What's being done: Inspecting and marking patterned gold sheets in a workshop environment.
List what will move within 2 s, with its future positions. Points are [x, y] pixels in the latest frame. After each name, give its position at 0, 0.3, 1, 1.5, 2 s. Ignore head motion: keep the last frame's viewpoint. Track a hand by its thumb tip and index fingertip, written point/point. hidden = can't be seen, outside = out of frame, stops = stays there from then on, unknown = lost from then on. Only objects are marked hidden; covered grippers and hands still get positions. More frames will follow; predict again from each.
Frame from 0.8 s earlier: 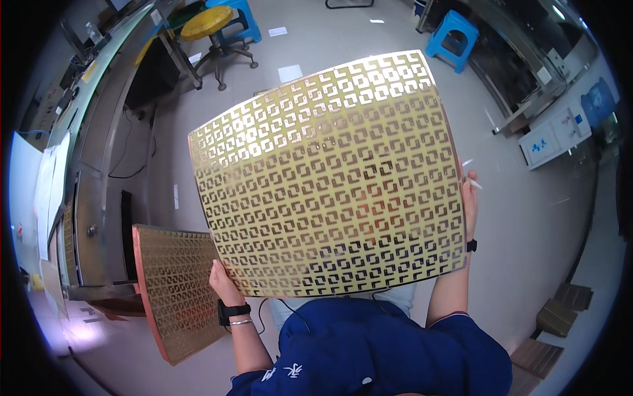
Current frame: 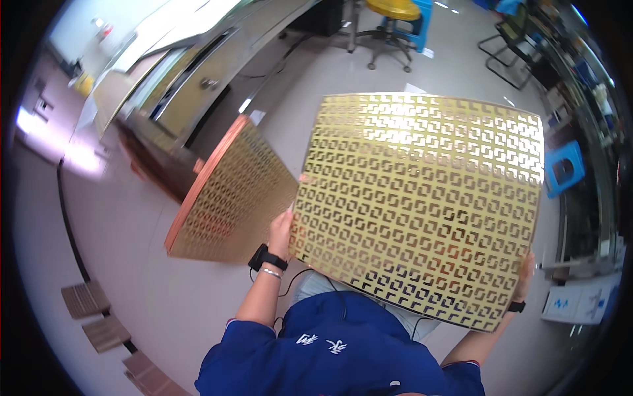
patterned gold sheet: [417, 203] [373, 221] [303, 228] [256, 214] [239, 201]
white marker pen: [524, 233] [520, 219] [339, 222] [311, 243] [496, 251]
left hand: [287, 210]/[301, 214] [258, 226]/[279, 224] [271, 266]/[277, 260] [232, 267]/[241, 258] [302, 219]/[306, 217]
right hand: [528, 249]/[516, 233] [504, 213]/[491, 202] [323, 227]/[323, 219] [301, 244]/[290, 234] [494, 239]/[490, 237]

